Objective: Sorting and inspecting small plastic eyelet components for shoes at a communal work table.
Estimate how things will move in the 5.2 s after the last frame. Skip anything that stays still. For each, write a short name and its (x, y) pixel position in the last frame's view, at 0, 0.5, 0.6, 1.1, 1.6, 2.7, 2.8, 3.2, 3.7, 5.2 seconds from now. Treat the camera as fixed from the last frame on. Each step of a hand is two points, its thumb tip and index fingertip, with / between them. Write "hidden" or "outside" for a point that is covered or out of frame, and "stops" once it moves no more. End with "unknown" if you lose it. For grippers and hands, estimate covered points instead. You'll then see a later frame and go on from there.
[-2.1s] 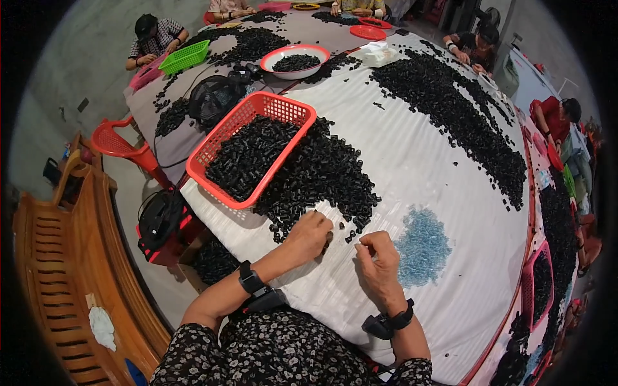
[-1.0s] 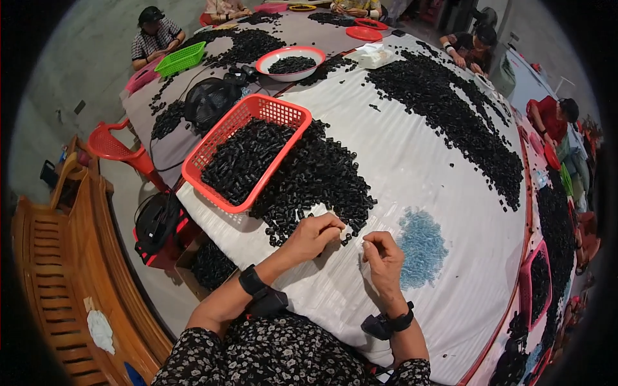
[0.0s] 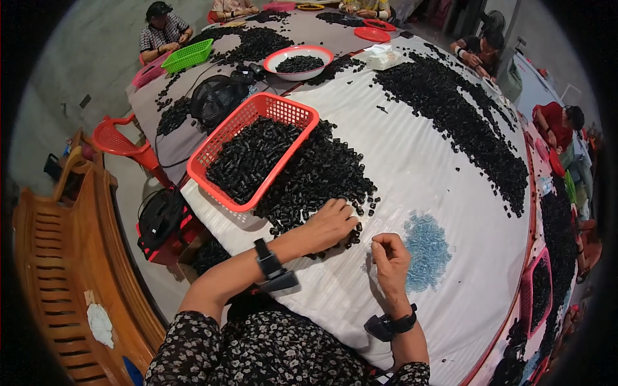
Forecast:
small black plastic cap: hidden hidden hidden hidden (344, 264) (315, 295) (316, 296) (316, 312) (312, 292) (315, 273)
small translucent blue insert: (372, 242) (368, 244) (367, 243) (366, 244) (348, 265) hidden hidden hidden hidden hidden
left hand: (343, 231)/(347, 224) (322, 229)/(327, 226) (336, 234)/(340, 232) (342, 238)/(345, 234) (338, 263)/(340, 262) (311, 295)/(312, 293) (312, 294)/(313, 293) (312, 309)/(314, 308) (306, 292)/(311, 290) (312, 276)/(314, 274)
right hand: (374, 243)/(375, 242) (369, 244)/(370, 243) (369, 244)/(369, 243) (369, 246)/(370, 244) (354, 264)/(355, 259) (319, 297)/(323, 297) (321, 299)/(324, 298) (316, 313)/(330, 312) (359, 222)/(362, 219) (323, 275)/(322, 268)

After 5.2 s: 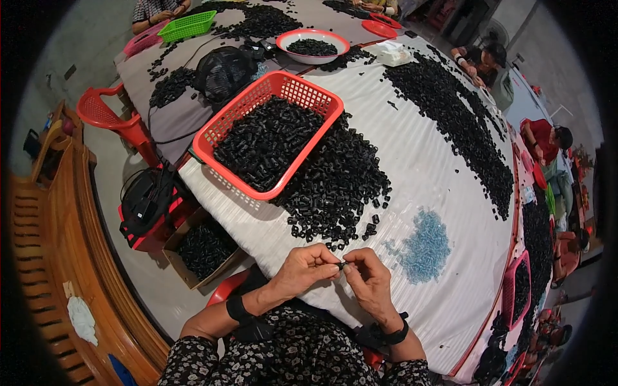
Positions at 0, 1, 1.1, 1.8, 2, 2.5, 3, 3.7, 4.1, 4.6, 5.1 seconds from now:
small black plastic cap: hidden hidden hidden hidden hidden hidden hidden hidden hidden (361, 269) (345, 263)
left hand: (336, 268)/(337, 266) (336, 269)/(332, 270) (335, 269)/(332, 271) (334, 265)/(341, 258) (330, 265)/(336, 257) (299, 199)/(294, 189) (334, 218)/(334, 215) (348, 241)/(343, 235) (350, 259)/(349, 256) (358, 270)/(360, 264) (344, 264)/(345, 259)
right hand: (347, 268)/(345, 260) (331, 279)/(337, 264) (330, 279)/(336, 265) (338, 278)/(348, 258) (379, 268)/(386, 258) (391, 270)/(393, 265) (395, 263)/(394, 256) (393, 264)/(395, 257) (379, 262)/(385, 255) (366, 269)/(359, 273) (377, 270)/(378, 266)

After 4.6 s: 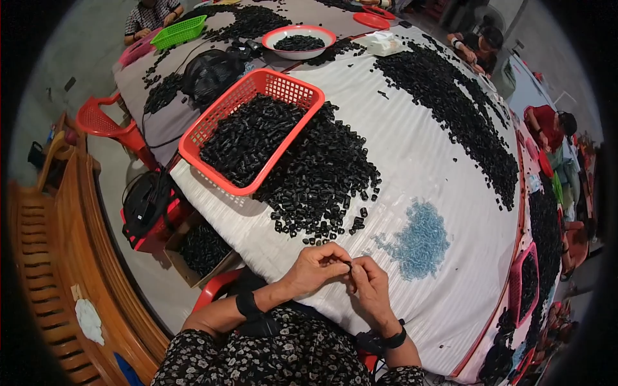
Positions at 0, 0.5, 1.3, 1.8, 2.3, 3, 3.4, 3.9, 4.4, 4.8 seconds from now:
small black plastic cap: (349, 264) (333, 258) (334, 262) (336, 262) (336, 264) (334, 283) (334, 298) (337, 301) (338, 286) (335, 269)
small translucent blue insert: hidden hidden hidden (363, 254) (349, 267) (338, 283) hidden hidden hidden hidden
left hand: (345, 266)/(348, 260) (332, 259)/(333, 254) (334, 270)/(334, 261) (335, 269)/(339, 258) (331, 262)/(332, 261) (331, 285)/(332, 283) (330, 296)/(332, 294) (331, 300)/(335, 299) (332, 286)/(337, 282) (330, 270)/(336, 266)
right hand: (354, 265)/(348, 269) (368, 266)/(368, 262) (376, 252)/(378, 252) (370, 257)/(371, 251) (352, 269)/(352, 264) (338, 286)/(340, 284) (335, 301)/(345, 298) (360, 240)/(360, 235) (358, 235)/(362, 232) (358, 252)/(359, 246)

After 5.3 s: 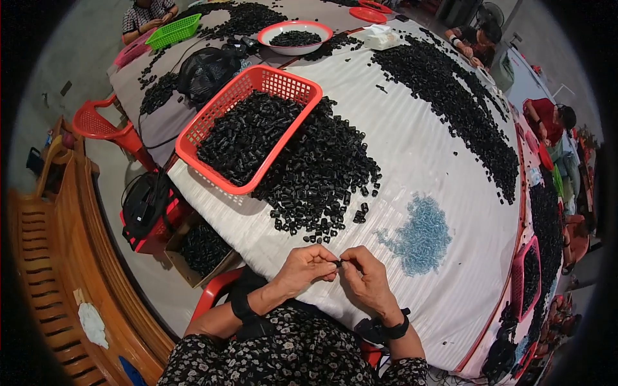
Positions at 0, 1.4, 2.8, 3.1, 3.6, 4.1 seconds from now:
small black plastic cap: (337, 263) hidden (325, 252) hidden hidden hidden
small black plastic sleeve: (342, 262) hidden (328, 252) hidden hidden hidden
left hand: (333, 263)/(336, 261) (335, 268)/(330, 271) (322, 255)/(330, 245) (303, 219)/(305, 221) (249, 149)/(240, 134) (317, 223)/(318, 219)
right hand: (347, 264)/(346, 259) (329, 279)/(333, 264) (375, 252)/(382, 243) (385, 261)/(386, 257) (382, 249)/(386, 245) (384, 253)/(389, 251)

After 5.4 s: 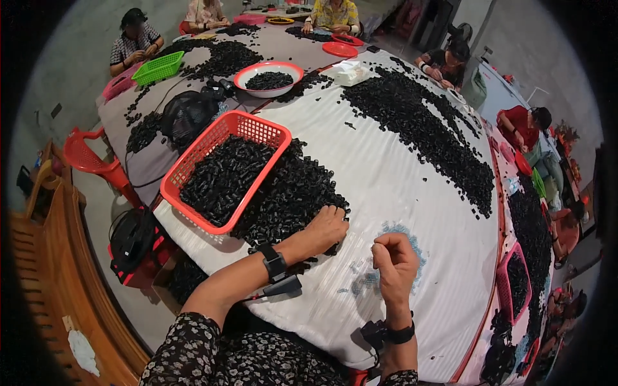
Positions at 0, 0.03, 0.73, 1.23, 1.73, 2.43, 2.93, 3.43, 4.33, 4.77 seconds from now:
small black plastic cap: hidden hidden (342, 242) (341, 262) (321, 287) (320, 304) (318, 297) (315, 288) stops
small translucent blue insert: hidden hidden (364, 249) (345, 263) hidden hidden hidden hidden hidden hidden
left hand: (335, 231)/(339, 229) (335, 231)/(338, 228) (339, 245)/(338, 241) (338, 265)/(340, 261) (318, 287)/(320, 286) (316, 304)/(319, 302) (315, 298)/(318, 297) (313, 290)/(315, 289) (319, 288)/(321, 287) (318, 289)/(317, 290)
right hand: (376, 243)/(378, 244) (375, 244)/(377, 244) (367, 252)/(368, 248) (349, 265)/(349, 261) (328, 287)/(329, 285) (326, 288)/(328, 286) (347, 231)/(349, 229) (346, 237)/(347, 232) (332, 288)/(329, 285) (327, 289)/(324, 283)

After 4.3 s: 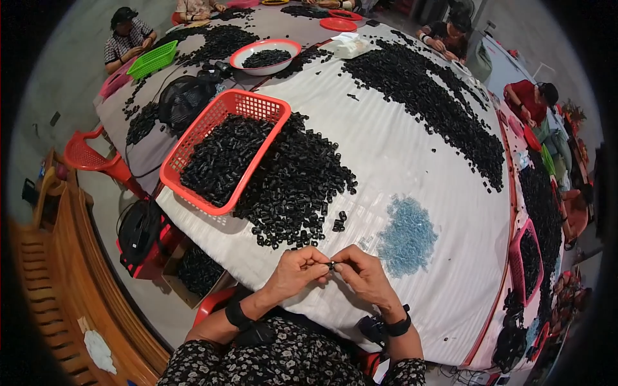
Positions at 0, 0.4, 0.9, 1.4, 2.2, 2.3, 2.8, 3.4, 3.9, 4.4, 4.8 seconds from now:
left hand: (326, 266)/(328, 265) (326, 268)/(325, 268) (325, 267)/(319, 269) (324, 263)/(321, 265) (322, 265)/(319, 268) (322, 265)/(319, 268) (320, 266)/(317, 267) (321, 263)/(319, 266) (324, 257)/(323, 259) (320, 254)/(322, 255) (319, 259)/(323, 256)
right hand: (340, 265)/(337, 262) (334, 267)/(332, 260) (322, 279)/(326, 259) (323, 272)/(326, 256) (321, 274)/(322, 258) (321, 274)/(322, 258) (320, 273)/(324, 259) (323, 271)/(325, 256) (323, 266)/(329, 252) (330, 259)/(328, 252) (337, 256)/(335, 253)

